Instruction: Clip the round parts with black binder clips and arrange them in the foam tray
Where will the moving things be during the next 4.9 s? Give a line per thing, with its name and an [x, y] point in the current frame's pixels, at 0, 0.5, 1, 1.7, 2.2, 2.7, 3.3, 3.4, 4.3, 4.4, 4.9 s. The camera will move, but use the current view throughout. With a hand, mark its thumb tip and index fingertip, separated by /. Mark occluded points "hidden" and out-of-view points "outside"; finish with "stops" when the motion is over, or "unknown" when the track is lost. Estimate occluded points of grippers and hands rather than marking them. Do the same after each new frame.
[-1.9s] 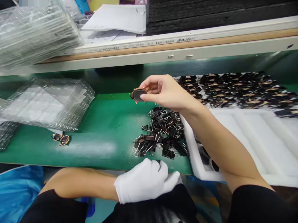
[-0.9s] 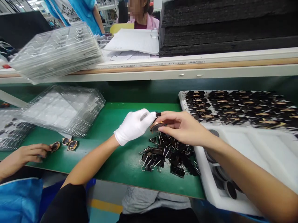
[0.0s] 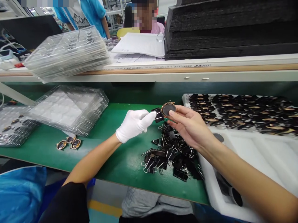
gold round part with black pads: [169, 110] [167, 112] [180, 102] [189, 99] [177, 109] [172, 115] [158, 132] [157, 129] [159, 123] [159, 123] [156, 125]
black binder clip: [158, 115] [158, 116] [173, 110] [187, 109] [180, 117] [175, 123] hidden hidden hidden hidden hidden
black binder clip: hidden hidden hidden hidden [148, 143] [143, 134] [158, 120] [156, 117] [159, 112] stops
left hand: [156, 112]/[150, 125] [157, 114]/[149, 126] [156, 115]/[158, 124] [148, 164]/[151, 152] [153, 137]/[149, 136] [143, 136]/[137, 135] [155, 116]/[157, 111] [152, 108]/[154, 113] [140, 92]/[157, 106] [142, 91]/[158, 105] [145, 93]/[156, 109]
right hand: [167, 111]/[168, 108] [165, 114]/[165, 111] [179, 103]/[179, 102] [188, 95]/[183, 96] [175, 105]/[173, 107] [169, 113]/[167, 115] [155, 134]/[153, 133] [156, 130]/[152, 129] [158, 124]/[155, 123] [157, 125]/[154, 123] [155, 127]/[152, 125]

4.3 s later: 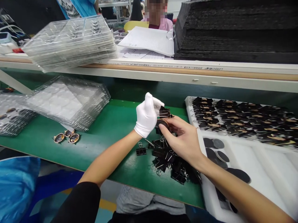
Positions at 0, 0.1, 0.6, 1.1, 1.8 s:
black binder clip: [164, 113] [165, 112] [162, 113] [158, 117] hidden
left hand: [146, 90]/[162, 106] [148, 89]/[163, 105] [150, 92]/[160, 109] [154, 89]/[158, 98] unknown
right hand: [161, 125]/[158, 124] [161, 126]/[157, 123] [158, 128]/[155, 125] [166, 123]/[163, 117] [166, 126]/[164, 118]

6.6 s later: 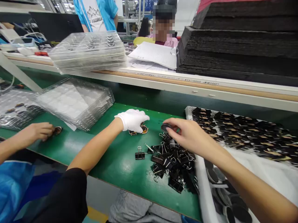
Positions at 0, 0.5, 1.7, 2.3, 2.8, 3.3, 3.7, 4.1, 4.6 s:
gold round watch case: [144, 129] [147, 129] [180, 129] [166, 138] [169, 126] [169, 127] [179, 120] [176, 123] [190, 111]
black round pads: [168, 127] [149, 127] [181, 129] [167, 139] [169, 127] [169, 127] [179, 121] [176, 123] [191, 112]
black binder clip: [140, 155] [140, 155] [140, 150] [157, 125] [165, 117] [164, 120] [166, 123] [166, 123] [188, 120]
left hand: [142, 131]/[146, 123] [146, 133]/[147, 127] [149, 146]/[146, 144] [163, 132]/[158, 134] [165, 119]/[163, 115] [162, 128]/[149, 128] [163, 129]/[148, 130] [163, 130]/[149, 131] [152, 153]/[145, 144]
right hand: [168, 129]/[162, 127] [149, 128]/[151, 123] [177, 130]/[177, 129] [165, 142]/[163, 139] [166, 130]/[168, 124] [168, 128]/[167, 124] [179, 121]/[179, 117] [173, 126]/[172, 120] [187, 109]/[187, 110]

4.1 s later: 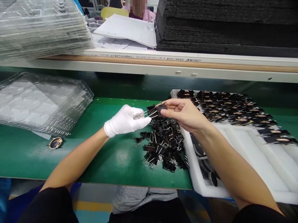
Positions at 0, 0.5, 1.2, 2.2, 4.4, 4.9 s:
gold round watch case: [162, 110] [174, 95] [150, 126] [163, 122] outside [294, 139]
black round pads: [162, 110] [175, 95] [151, 127] [163, 122] outside [294, 139]
black binder clip: [153, 111] [174, 105] hidden hidden hidden hidden
black binder clip: hidden [145, 135] [147, 118] [152, 121] outside [292, 145]
left hand: [150, 120]/[136, 124] [143, 144]/[135, 137] [150, 108]/[135, 122] [144, 123]/[129, 125] unknown
right hand: [159, 114]/[158, 107] [172, 93]/[171, 94] [146, 131]/[145, 130] [158, 128]/[156, 125] [294, 147]/[288, 141] unknown

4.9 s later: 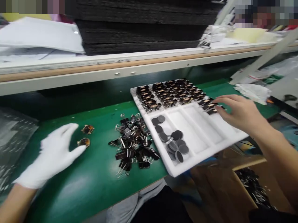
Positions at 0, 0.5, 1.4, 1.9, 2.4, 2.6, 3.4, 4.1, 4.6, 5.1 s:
gold round watch case: [84, 143] [84, 148] [102, 119] [108, 118] [113, 108] [112, 118] [108, 125] [110, 127] [111, 115] [114, 108]
black round pads: hidden [175, 136] [104, 118] [109, 118] [114, 108] [113, 118] [110, 125] [111, 127] [112, 114] [115, 108]
black binder clip: hidden [113, 147] [113, 147] [113, 147] [113, 142] [112, 143] [103, 116] [103, 117] [98, 116] [109, 119]
left hand: [84, 142]/[79, 124] [86, 151]/[86, 136] [100, 120]/[105, 109] [109, 122]/[108, 110] [115, 147]/[114, 143] [112, 145]/[105, 144] [106, 124]/[106, 120] [109, 125]/[98, 135] [100, 123]/[87, 135] [109, 125]/[97, 137]

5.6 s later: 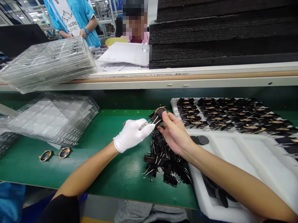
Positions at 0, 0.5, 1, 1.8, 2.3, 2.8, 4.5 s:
gold round watch case: [160, 113] [165, 113] [168, 110] [154, 127] [159, 124] [158, 124] outside
black round pads: [161, 114] [165, 113] [169, 110] [155, 127] [159, 125] [158, 126] outside
black binder clip: [156, 119] [164, 121] [168, 118] hidden hidden hidden hidden
black binder clip: hidden hidden [153, 131] [149, 119] [151, 122] [150, 123] outside
left hand: [151, 122]/[144, 131] [131, 132]/[131, 118] [151, 125]/[146, 131] [146, 118]/[140, 126] [144, 123]/[140, 126] [145, 124]/[143, 125] unknown
right hand: [163, 110]/[162, 114] [164, 106]/[164, 111] [167, 108]/[166, 109] [150, 126]/[150, 125] [154, 127]/[154, 122] [154, 127]/[156, 121] outside

